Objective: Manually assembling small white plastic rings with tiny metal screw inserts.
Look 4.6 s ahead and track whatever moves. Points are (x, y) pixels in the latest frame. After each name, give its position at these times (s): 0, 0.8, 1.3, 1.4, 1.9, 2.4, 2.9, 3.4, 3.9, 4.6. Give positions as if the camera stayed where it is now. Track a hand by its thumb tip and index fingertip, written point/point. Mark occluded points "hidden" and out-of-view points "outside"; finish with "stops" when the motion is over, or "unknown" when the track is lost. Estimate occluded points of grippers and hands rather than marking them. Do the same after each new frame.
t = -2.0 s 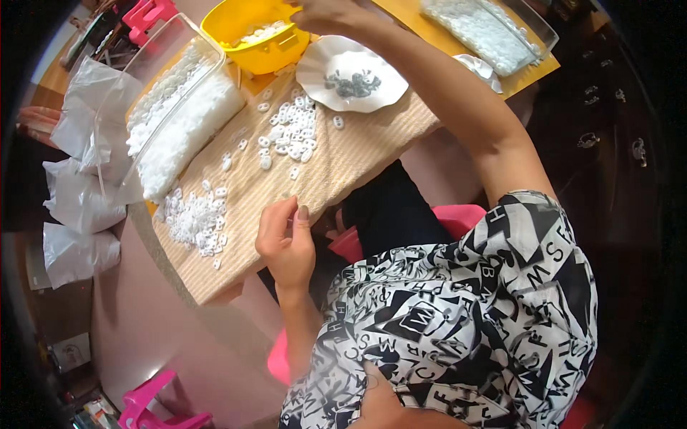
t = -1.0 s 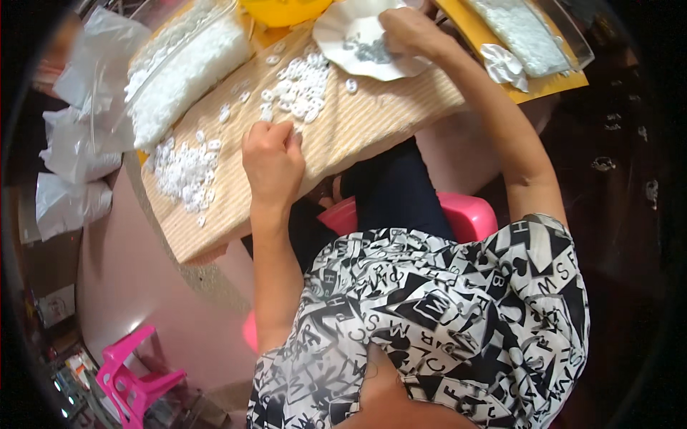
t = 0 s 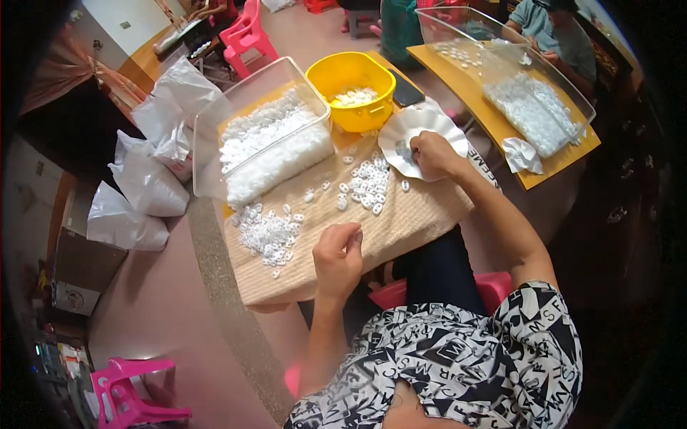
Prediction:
flat white two-hole plastic piece: (359, 228) (368, 239) hidden hidden hidden hidden (353, 241) (368, 239) stops
left hand: (357, 235)/(357, 228) (365, 243)/(363, 236) (361, 245)/(358, 238) (360, 245)/(356, 237) (362, 245)/(359, 236) (354, 243)/(352, 237) (351, 249)/(351, 242) (366, 243)/(365, 235) (367, 245)/(366, 237) (363, 245)/(361, 238)
right hand: (418, 154)/(419, 154) (422, 149)/(415, 140) (430, 152)/(425, 143) (432, 154)/(427, 146) (390, 100)/(384, 99) (387, 114)/(387, 112) (419, 146)/(415, 144) (451, 141)/(446, 135) (438, 140)/(434, 136) (381, 207)/(380, 208)

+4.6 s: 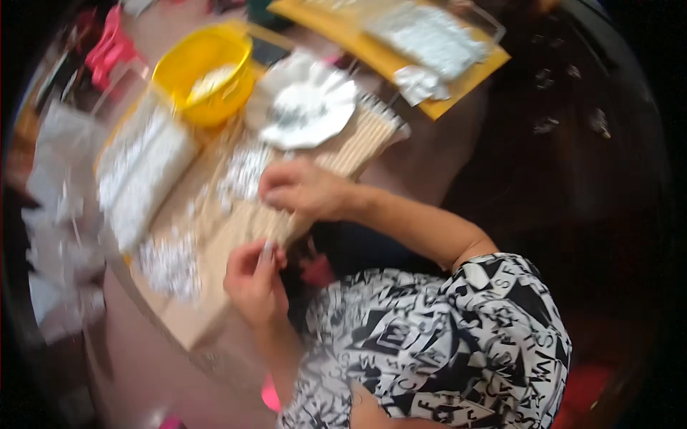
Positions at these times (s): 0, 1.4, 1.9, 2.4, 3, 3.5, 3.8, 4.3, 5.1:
flat white two-hole plastic piece: (268, 246) (273, 239) (271, 239) (270, 242) (224, 235) (249, 240) (276, 259) hidden hidden
left hand: (265, 249)/(260, 241) (271, 243)/(265, 236) (268, 244)/(264, 237) (267, 246)/(261, 238) (223, 243)/(216, 235) (247, 245)/(241, 237) (267, 262)/(267, 253) (270, 247)/(267, 242) (241, 238)/(235, 224)
right hand: (269, 198)/(270, 199) (274, 226)/(273, 229) (275, 212)/(275, 216) (279, 229)/(268, 229) (295, 163)/(290, 155) (325, 94)/(318, 89) (319, 99)/(317, 96) (317, 107)/(316, 104) (288, 129)/(281, 132)

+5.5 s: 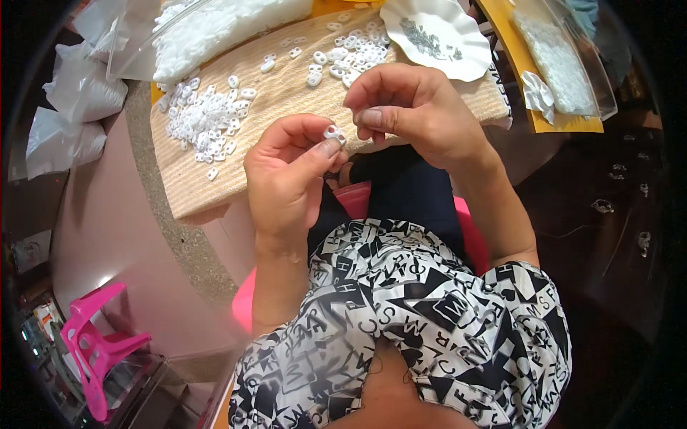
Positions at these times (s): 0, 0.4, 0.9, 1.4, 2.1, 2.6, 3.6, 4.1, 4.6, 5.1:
flat white two-hole plastic piece: (334, 135) (343, 139) (350, 144) (353, 156) (307, 121) (303, 122) (307, 124) (298, 120) hidden hidden
left hand: (330, 142)/(326, 119) (338, 146)/(336, 127) (343, 150)/(343, 137) (349, 154)/(346, 139) (304, 129)/(301, 111) (304, 130)/(302, 111) (306, 131)/(301, 116) (297, 127)/(292, 110) (256, 120)/(259, 109) (300, 98)/(303, 94)
right hand: (363, 116)/(351, 104) (355, 131)/(350, 120) (361, 141)/(363, 130) (359, 142)/(357, 136) (331, 42)/(330, 36) (327, 43)/(318, 39) (319, 115)/(316, 107) (325, 52)/(319, 47) (410, 59)/(406, 52) (423, 77)/(415, 72)

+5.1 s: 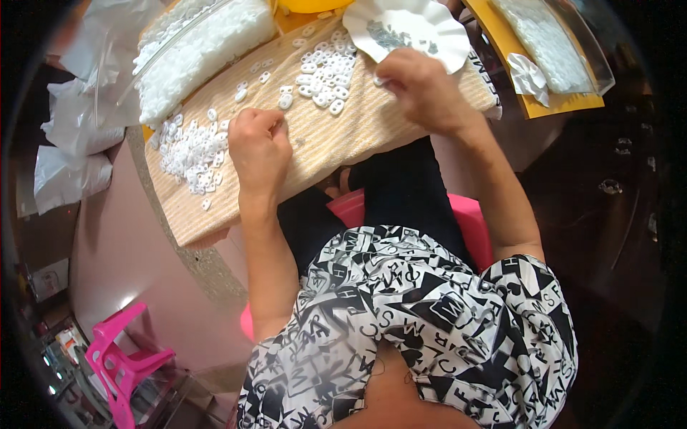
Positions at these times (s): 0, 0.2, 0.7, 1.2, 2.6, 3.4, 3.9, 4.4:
flat white two-hole plastic piece: hidden hidden hidden hidden (301, 153) (291, 144) (266, 140) (271, 143)
left hand: (276, 123)/(278, 119) (276, 123)/(275, 120) (272, 118)/(276, 106) (281, 90)/(281, 87) (298, 155)/(300, 146) (286, 148)/(284, 140) (264, 148)/(259, 137) (269, 151)/(265, 138)
right hand: (392, 82)/(383, 78) (373, 104)/(362, 97) (408, 37)/(404, 32) (407, 31)/(400, 27) (312, 141)/(308, 145) (326, 111)/(318, 100) (301, 95)/(291, 92) (297, 91)/(290, 90)

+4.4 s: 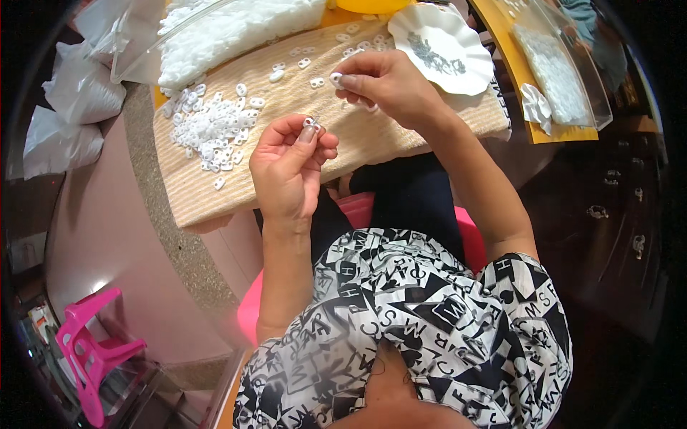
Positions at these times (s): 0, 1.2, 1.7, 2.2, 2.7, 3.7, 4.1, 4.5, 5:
flat white two-hole plastic piece: (311, 124) (352, 140) (351, 142) (358, 148) (362, 164) hidden hidden hidden hidden
white oval plastic cap: (337, 80) (365, 127) (356, 132) (364, 137) (363, 158) hidden hidden hidden hidden
left hand: (309, 132)/(305, 119) (349, 143)/(348, 133) (349, 141)/(348, 132) (360, 151)/(353, 125) (371, 179)/(359, 147) (323, 129)/(318, 116) (307, 126)/(302, 119) (311, 110)/(311, 102) (310, 81)/(315, 76)
right hand: (343, 79)/(333, 78) (371, 133)/(361, 120) (364, 138)/(353, 122) (377, 138)/(370, 131) (377, 163)/(374, 155) outside (443, 38)/(442, 34) (444, 59)/(443, 56) (440, 60)/(439, 52)

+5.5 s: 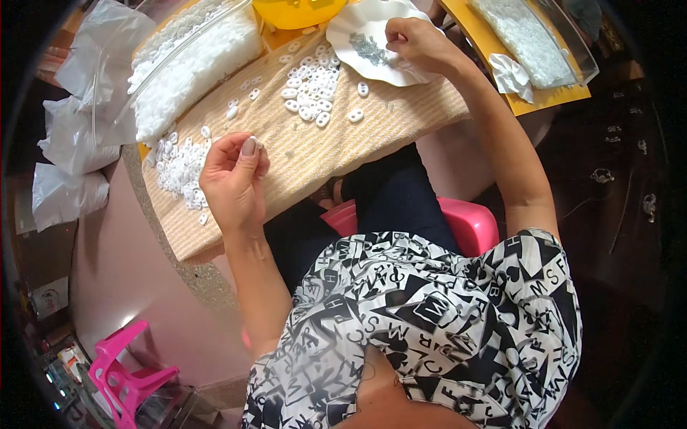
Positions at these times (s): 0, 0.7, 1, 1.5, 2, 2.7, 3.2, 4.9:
flat white two-hole plastic piece: (255, 143) (284, 152) (283, 153) (292, 155) (300, 160) (295, 163) (291, 159) (309, 164)
left hand: (253, 141)/(249, 136) (279, 154)/(276, 149) (278, 157)/(276, 150) (286, 156)/(284, 150) (297, 166)/(292, 151) (291, 169)/(286, 157) (288, 165)/(285, 155) (305, 168)/(302, 157)
right hand: (392, 44)/(395, 40) (376, 33)/(376, 28) (380, 33)/(376, 28) (386, 31)/(385, 36) (343, 86)/(331, 91) (400, 33)/(390, 29) (394, 38)/(390, 36) (317, 149)/(314, 152)

